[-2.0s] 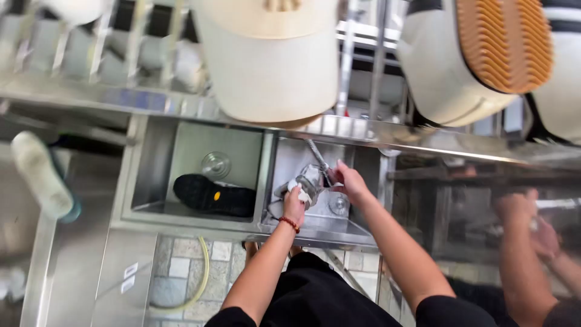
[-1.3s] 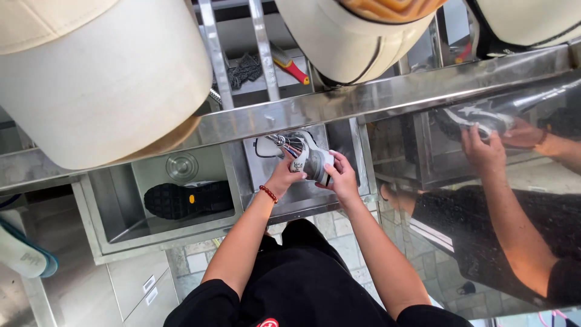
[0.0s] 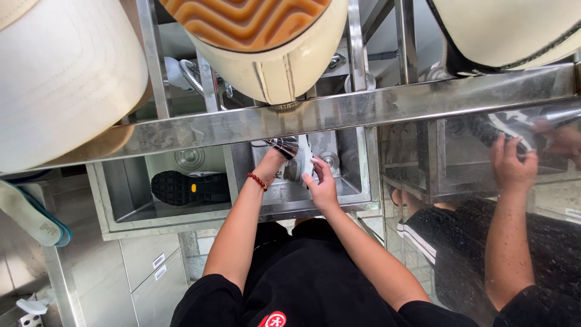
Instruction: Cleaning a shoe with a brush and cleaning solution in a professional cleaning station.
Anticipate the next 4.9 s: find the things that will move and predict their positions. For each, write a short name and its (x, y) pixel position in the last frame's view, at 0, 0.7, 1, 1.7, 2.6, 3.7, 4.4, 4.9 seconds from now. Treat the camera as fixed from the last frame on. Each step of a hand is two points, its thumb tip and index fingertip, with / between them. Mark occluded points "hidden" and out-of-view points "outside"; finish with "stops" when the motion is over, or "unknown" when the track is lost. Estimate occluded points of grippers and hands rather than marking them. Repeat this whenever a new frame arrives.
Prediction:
grey sneaker with white star: (302, 159) (299, 162) (311, 163) (316, 165) (302, 168) stops
left hand: (291, 150)/(296, 150) (287, 149)/(290, 147) (301, 153)/(301, 149) (246, 146)/(247, 143) (308, 167)/(294, 155) (311, 162)/(293, 148) (292, 145)/(297, 144) (294, 149)/(294, 143)
right hand: (305, 176)/(313, 160) (306, 171)/(309, 151) (321, 182)/(325, 156) (331, 162)/(319, 157) (313, 163)/(310, 155) (318, 157)/(303, 163) (302, 174)/(311, 159) (298, 178)/(312, 157)

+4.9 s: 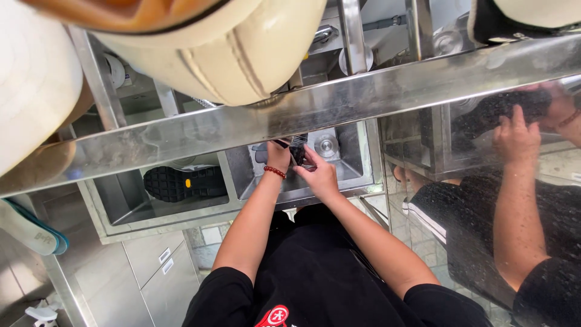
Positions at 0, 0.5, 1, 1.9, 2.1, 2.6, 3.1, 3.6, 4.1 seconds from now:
grey sneaker with white star: (299, 151) (307, 147) (297, 161) (306, 141) (306, 139) (306, 148) (294, 146) (287, 160) (297, 164)
left hand: (289, 134)/(289, 128) (304, 142)/(298, 131) (280, 133)/(278, 127) (293, 143)/(288, 134) (301, 141)/(290, 125) (300, 139)/(289, 119) (281, 150)/(268, 131) (284, 171)/(269, 156) (297, 140)/(291, 135)
right hand: (295, 166)/(309, 142) (311, 154)/(310, 132) (302, 147)/(307, 132) (302, 151)/(308, 126) (297, 153)/(313, 119) (300, 142)/(296, 119) (312, 145)/(313, 144) (293, 137)/(294, 134) (296, 134)/(294, 131)

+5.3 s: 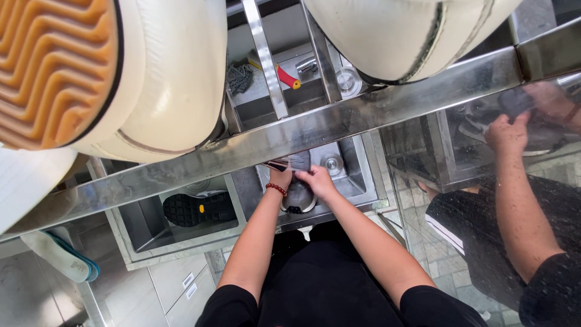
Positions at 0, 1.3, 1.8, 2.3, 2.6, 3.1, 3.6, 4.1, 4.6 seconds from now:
grey sneaker with white star: (298, 184) (303, 189) (306, 175) (313, 174) (304, 175) (308, 171) stops
left hand: (292, 160)/(292, 156) (304, 174)/(297, 170) (301, 163)/(299, 162) (300, 167)/(300, 152) (290, 153)/(289, 152) (287, 144)/(287, 144) (286, 154)/(283, 151) (294, 154)/(290, 157) (283, 143)/(288, 151)
right hand: (297, 175)/(294, 174) (309, 172)/(308, 165) (310, 174)/(319, 160) (321, 171)/(309, 172) (308, 178)/(305, 169) (309, 177)/(309, 165) (314, 177)/(313, 163) (317, 168)/(310, 165) (314, 177)/(311, 167)

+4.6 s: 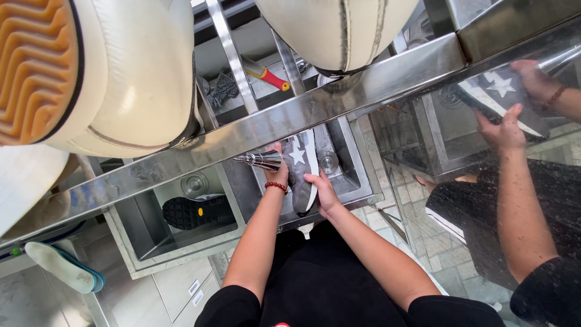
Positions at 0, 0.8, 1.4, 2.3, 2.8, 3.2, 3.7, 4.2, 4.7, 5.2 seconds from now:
grey sneaker with white star: (302, 170) (291, 171) (297, 161) (321, 180) (318, 180) (270, 197) (237, 194) (262, 175) (258, 169) (258, 169)
blue scrub brush with red handle: hidden hidden hidden outside (524, 208) (422, 195) (290, 178) (297, 176) (305, 162) (299, 150)
left hand: (277, 145)/(283, 152) (274, 159)/(276, 153) (291, 167)/(291, 163) (290, 157)/(290, 156) (286, 172)/(284, 168) (265, 182)/(268, 178) (262, 190)/(261, 191) (250, 149)/(248, 151) (303, 158)/(305, 157) (296, 147)/(298, 141)
right hand: (308, 176)/(305, 166) (305, 159)/(294, 165) (333, 139)/(306, 154) outside (526, 218)/(535, 210) unknown

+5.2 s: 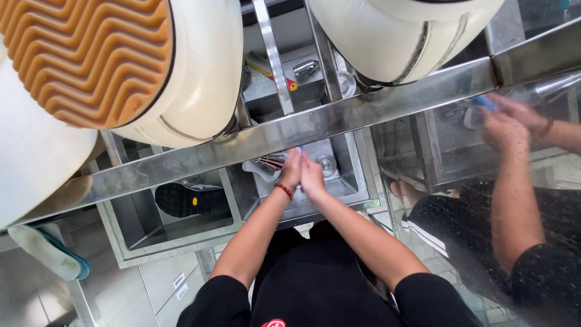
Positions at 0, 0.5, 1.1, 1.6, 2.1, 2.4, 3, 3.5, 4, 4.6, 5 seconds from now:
grey sneaker with white star: (263, 169) (263, 169) (263, 169) (262, 168) (285, 172) (276, 167) (274, 181) (257, 194) (190, 243) (195, 221) (212, 242)
blue scrub brush with red handle: (300, 154) (300, 152) (290, 169) (315, 176) (317, 157) (320, 157) (319, 172) (324, 163) (321, 164) (317, 165) (314, 166)
left hand: (295, 151)/(298, 144) (294, 150)/(293, 145) (288, 152)/(292, 151) (263, 156)/(266, 158) (273, 172)/(271, 167) (270, 158)/(280, 157) (254, 160)/(263, 155) (239, 171)/(246, 162) (248, 200)/(245, 187) (185, 209)/(199, 195) (221, 204)/(227, 192)
right hand: (298, 163)/(293, 160) (300, 161)/(295, 155) (297, 171)/(292, 177) (319, 180)/(314, 171) (301, 178)/(311, 174) (300, 181)/(317, 168) (315, 194)/(326, 181) (308, 180)/(318, 171) (243, 122)/(241, 125) (215, 94)/(211, 94) (297, 186)/(300, 180)

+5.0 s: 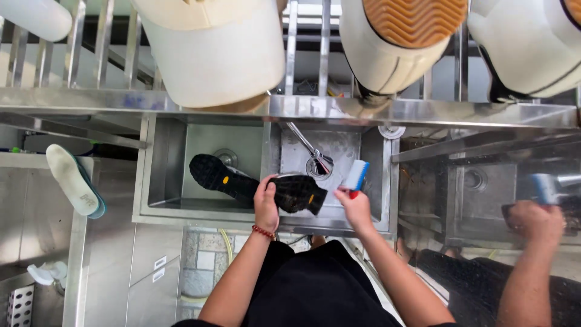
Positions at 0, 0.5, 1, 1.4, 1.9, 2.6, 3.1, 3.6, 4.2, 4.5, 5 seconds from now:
grey sneaker with white star: (296, 193) (317, 204) (296, 227) (316, 226) (333, 211) (357, 267) hidden outside outside outside outside
blue scrub brush with red handle: (356, 180) (320, 214) (345, 221) (372, 221) (394, 200) (407, 286) outside outside outside outside outside
left hand: (271, 183)/(277, 175) (286, 186)/(292, 179) (290, 175)/(305, 185) (290, 183)/(306, 179) (287, 200)/(295, 187) (300, 222)/(312, 207) unknown
right hand: (336, 192)/(338, 189) (316, 217)/(327, 205) (314, 233)/(333, 182) (338, 237)/(356, 186) (373, 200)/(372, 201) (391, 301)/(392, 298) outside outside outside outside outside

